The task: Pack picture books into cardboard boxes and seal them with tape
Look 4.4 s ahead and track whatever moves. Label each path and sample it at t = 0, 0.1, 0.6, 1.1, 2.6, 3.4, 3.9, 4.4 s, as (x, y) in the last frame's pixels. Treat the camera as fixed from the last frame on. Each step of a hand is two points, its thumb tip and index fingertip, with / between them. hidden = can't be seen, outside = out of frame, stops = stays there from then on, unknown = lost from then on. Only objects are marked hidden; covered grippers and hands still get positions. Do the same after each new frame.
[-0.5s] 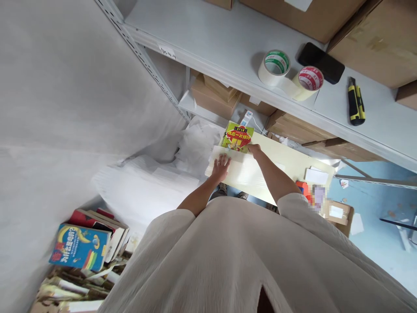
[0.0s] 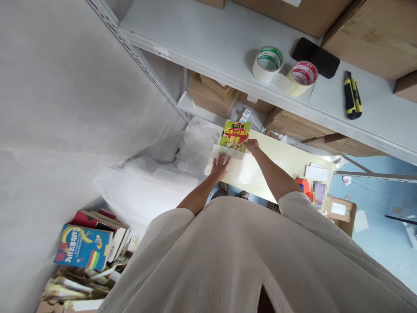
yellow-green picture book: (247, 140) (249, 141) (265, 144) (255, 167) (250, 169) (250, 169) (253, 170) (267, 167)
translucent white foam sheet: (238, 169) (239, 169) (241, 167) (234, 160) (233, 162) (249, 167) (253, 167) (266, 166)
left hand: (225, 172)/(229, 157) (225, 172)/(229, 158) (228, 165)/(229, 151) (238, 178)/(242, 167) (235, 174)/(234, 167) (240, 180)/(246, 175) (251, 180)/(250, 173) (266, 181)/(262, 173)

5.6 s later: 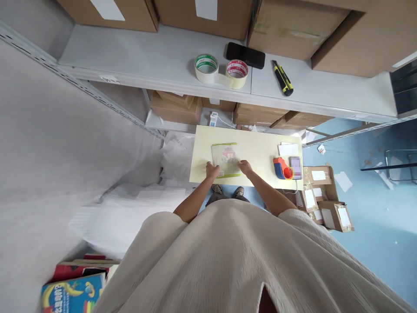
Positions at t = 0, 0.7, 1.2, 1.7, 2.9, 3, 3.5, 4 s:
yellow-green picture book: (225, 160) (217, 151) (211, 144) (210, 144) (212, 147) stops
translucent white foam sheet: (225, 160) (217, 151) (211, 144) (210, 144) (213, 145) stops

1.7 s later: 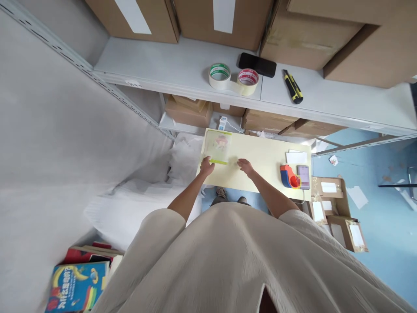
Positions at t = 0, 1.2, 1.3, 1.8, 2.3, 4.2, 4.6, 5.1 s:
small cardboard box with white labels: hidden outside outside outside outside (214, 224) (254, 195) (268, 173)
left hand: (214, 164)/(211, 157) (195, 251)/(187, 243) (186, 271)/(177, 263) outside outside (185, 224)/(173, 217) (230, 186)/(222, 178) (249, 161)/(245, 155)
right hand: (236, 162)/(237, 160) (207, 228)/(207, 224) (194, 248)/(194, 242) outside/(146, 307) outside (239, 212)/(236, 203) (278, 188)/(274, 180) (287, 174)/(287, 162)

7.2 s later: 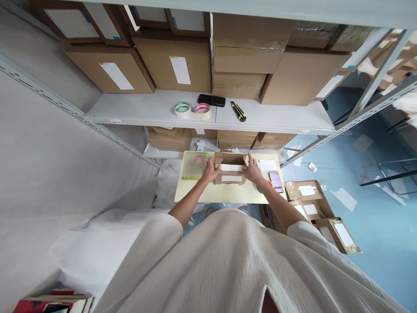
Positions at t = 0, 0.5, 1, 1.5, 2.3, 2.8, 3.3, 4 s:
orange and blue tape dispenser: (263, 185) (263, 185) (263, 185) (263, 185) (261, 181) (262, 181) (242, 154) (243, 163)
left hand: (220, 168)/(214, 158) (220, 173)/(210, 155) (220, 171)/(213, 153) (219, 171)/(217, 160) (226, 181)/(226, 167) (224, 183)/(226, 168) (224, 182)/(227, 168) (222, 175)/(227, 166)
right hand: (244, 169)/(247, 155) (243, 171)/(246, 155) (243, 169)/(249, 152) (243, 172)/(241, 163) (260, 186)/(261, 185) (261, 185)/(262, 185) (243, 154)/(243, 158) (242, 171)/(248, 164)

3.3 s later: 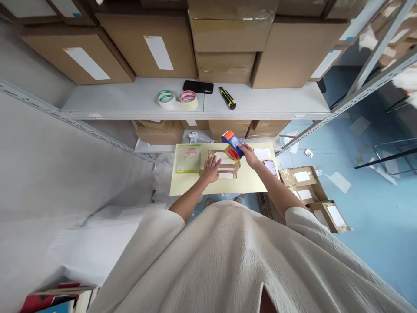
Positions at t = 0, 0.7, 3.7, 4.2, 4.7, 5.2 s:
orange and blue tape dispenser: (233, 144) (230, 155) (211, 153) (212, 154) (216, 153) (217, 154)
right hand: (234, 145)/(235, 148) (235, 162)/(241, 155) (234, 158)/(234, 149) (233, 158)/(235, 149) (236, 158)/(237, 150) (237, 158)/(237, 151)

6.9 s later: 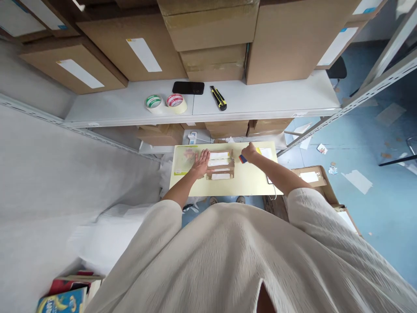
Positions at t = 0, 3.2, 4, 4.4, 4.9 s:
orange and blue tape dispenser: (245, 156) (254, 175) stops
right hand: (244, 166)/(243, 158) (235, 169)/(236, 162) (228, 179)/(226, 160) (228, 178)/(226, 155) (228, 178)/(228, 154)

